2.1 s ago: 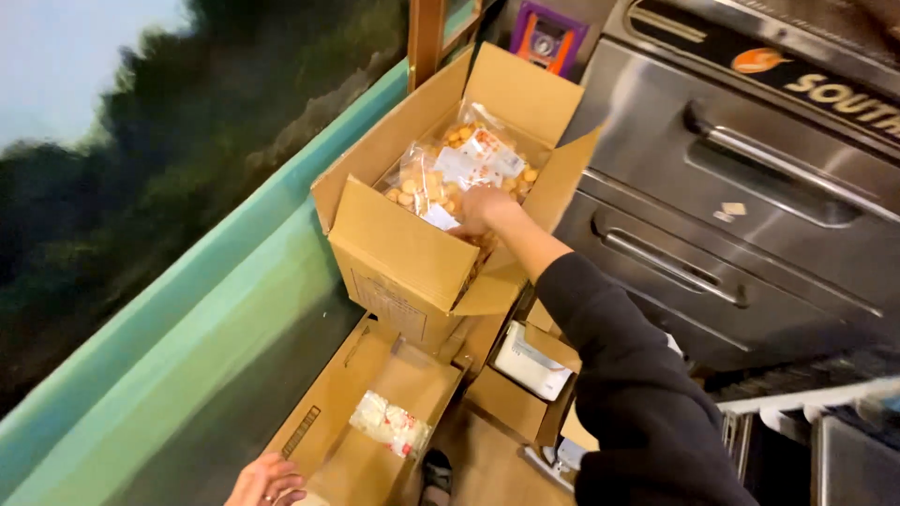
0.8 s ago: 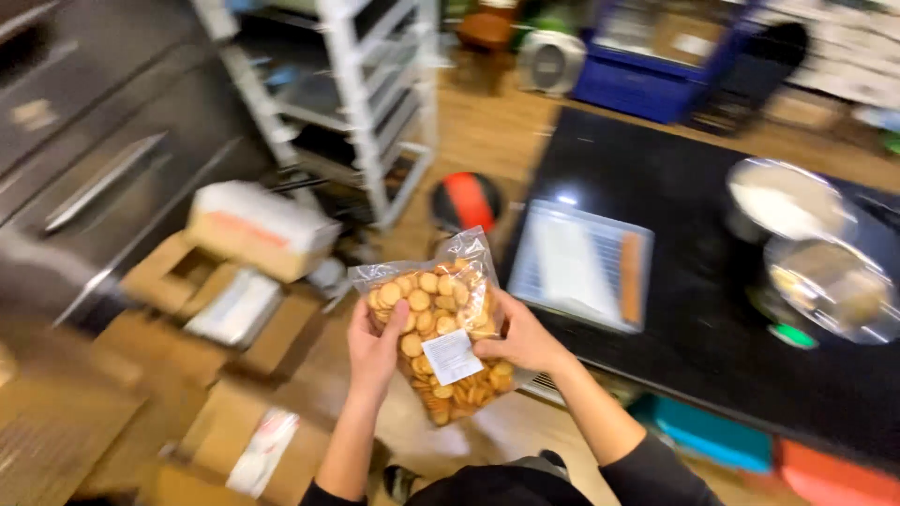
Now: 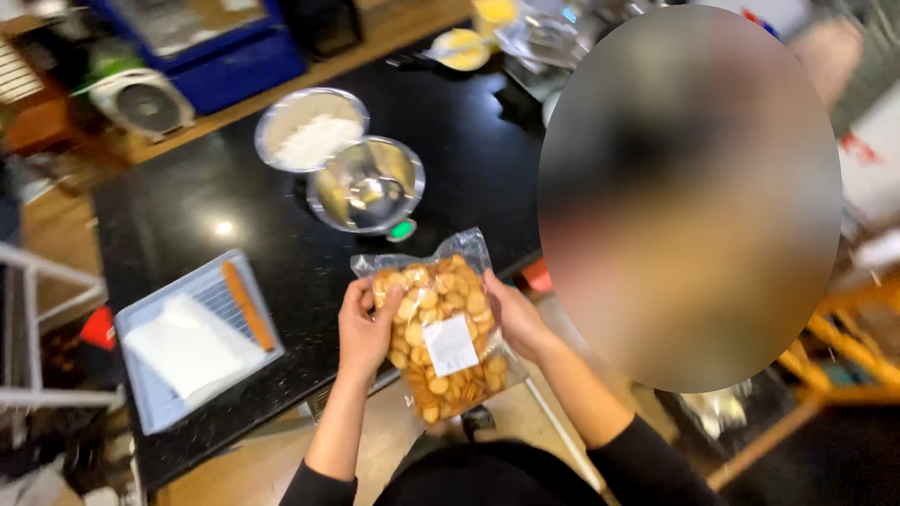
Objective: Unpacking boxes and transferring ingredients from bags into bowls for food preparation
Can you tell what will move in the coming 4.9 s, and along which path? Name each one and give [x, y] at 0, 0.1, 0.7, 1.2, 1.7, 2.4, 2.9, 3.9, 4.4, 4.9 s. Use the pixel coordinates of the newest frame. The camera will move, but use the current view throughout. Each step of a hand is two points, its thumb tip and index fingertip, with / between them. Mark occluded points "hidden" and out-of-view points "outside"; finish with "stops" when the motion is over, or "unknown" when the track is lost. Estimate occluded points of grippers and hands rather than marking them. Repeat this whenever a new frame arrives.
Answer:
clear bag of round crackers: [439, 330] [459, 327] [512, 311] [484, 248] [485, 200] [512, 175] [519, 165] [514, 188] [526, 171] [525, 191]
left hand: [393, 288]/[382, 281] [415, 282]/[406, 272] [471, 335]/[481, 329] [448, 244]/[437, 258] [490, 207]/[437, 179] [541, 139]/[539, 136] [535, 118]/[516, 136] [537, 147]/[523, 152] [550, 127]/[531, 125] [542, 136]/[531, 148]
right hand: [475, 270]/[457, 284] [505, 267]/[492, 281] [567, 274]/[542, 284] [518, 241]/[510, 252] [527, 196]/[514, 190] [524, 165]/[521, 158] [539, 140]/[536, 134] [527, 161]/[530, 166] [540, 140]/[539, 144] [528, 164]/[525, 163]

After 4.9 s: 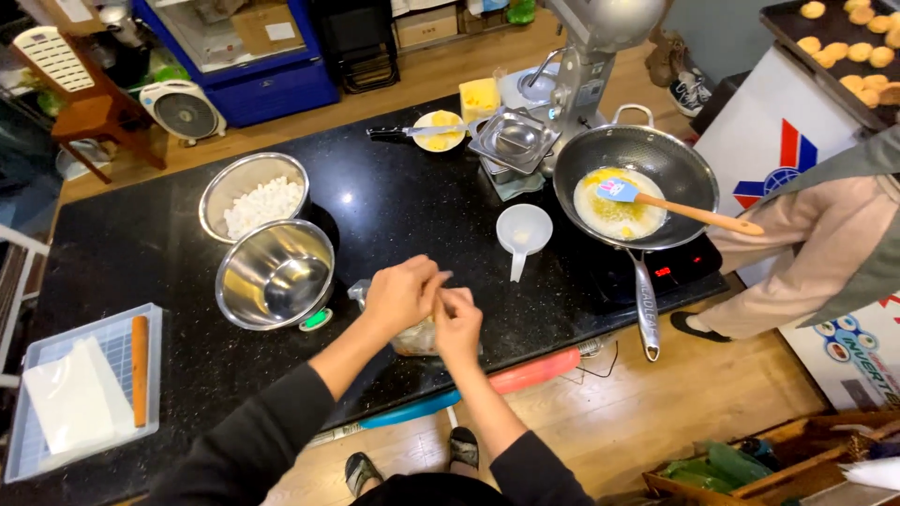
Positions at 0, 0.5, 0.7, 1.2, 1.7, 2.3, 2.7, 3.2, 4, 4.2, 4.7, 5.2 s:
clear bag of round crackers: [415, 332] [403, 331] [394, 320] [398, 322] [387, 342] [348, 290] [329, 241] [307, 242] [314, 247] [317, 249] [309, 249] [309, 249]
torn clear plastic strip: hidden [413, 253] [368, 219] [300, 176] hidden hidden hidden hidden [179, 286] [189, 302] [198, 309] [204, 310]
left hand: [443, 277]/[430, 286] [409, 252]/[416, 259] [374, 219]/[386, 229] [299, 187]/[318, 194] [380, 314]/[361, 340] [323, 237]/[315, 241] [248, 221]/[250, 218] [233, 231]/[240, 221] [203, 281]/[205, 280] [212, 294]/[214, 296] [216, 304]/[223, 306] [216, 301]/[227, 307]
right hand: [434, 297]/[428, 296] [402, 300]/[403, 295] [403, 304]/[402, 299] [402, 302]/[401, 292] [417, 352]/[400, 332] [401, 277]/[379, 279] [329, 257]/[379, 216] [312, 244]/[362, 209] [318, 249]/[363, 212] [321, 247]/[365, 215] [312, 252]/[358, 215] [314, 252]/[360, 223]

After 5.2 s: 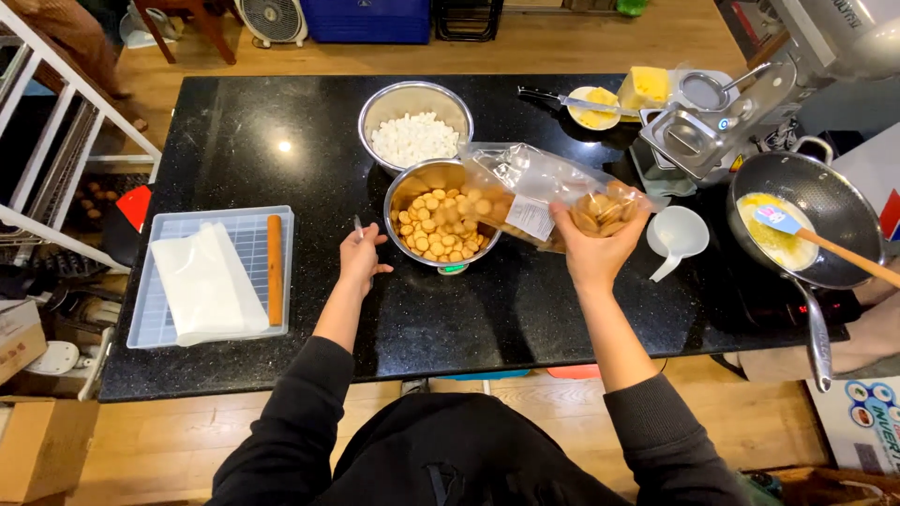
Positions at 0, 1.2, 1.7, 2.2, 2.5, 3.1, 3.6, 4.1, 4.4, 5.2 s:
left hand: [375, 223]/[375, 231] [375, 225]/[382, 235] [380, 224]/[384, 235] [382, 226]/[387, 240] [381, 224]/[386, 240] [383, 225]/[393, 247] [386, 226]/[394, 245] [397, 225]/[389, 244] [395, 225]/[390, 246] [402, 220]/[396, 238]
right hand: [550, 205]/[621, 189] [546, 207]/[613, 195] [552, 209]/[622, 200] [540, 203]/[607, 190] [541, 205]/[607, 194] [542, 205]/[613, 199] [545, 210]/[613, 205] [553, 219]/[620, 222] [551, 214]/[620, 217] [549, 218]/[607, 222]

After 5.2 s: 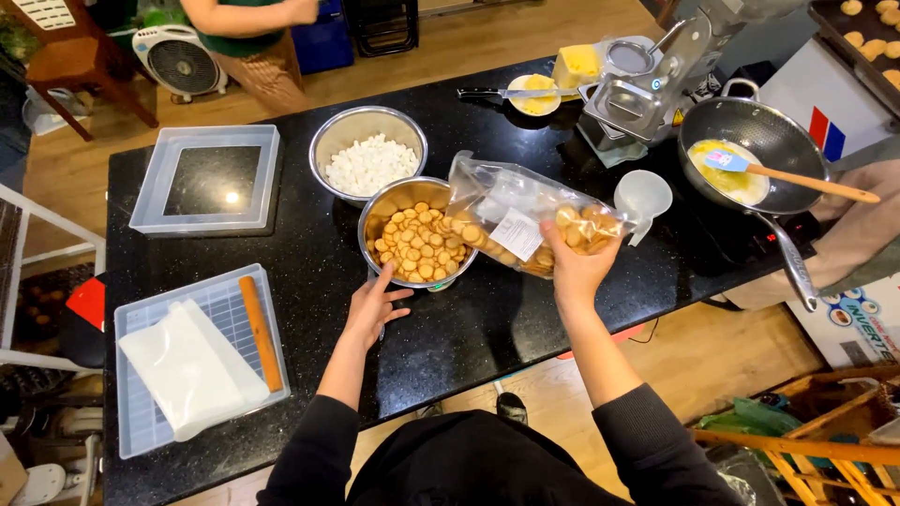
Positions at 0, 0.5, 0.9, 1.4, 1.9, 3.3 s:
clear bag of round crackers: [529, 218] [635, 281] [700, 401] [628, 395] [615, 341] [584, 308]
steel mixing bowl: [418, 233] [473, 204] [478, 175] [478, 175] [478, 175] hidden
torn clear plastic strip: hidden hidden [570, 247] [600, 314] [624, 368] hidden
left hand: [394, 259]/[389, 276] [470, 237]/[461, 241] [601, 267]/[583, 270] [593, 386]/[578, 388] [634, 371]/[629, 362] [644, 460]/[638, 460]
right hand: [537, 222]/[593, 214] [644, 302]/[626, 301] [702, 428]/[675, 423] [652, 398]/[636, 401] [610, 364]/[611, 355] outside/[748, 505]

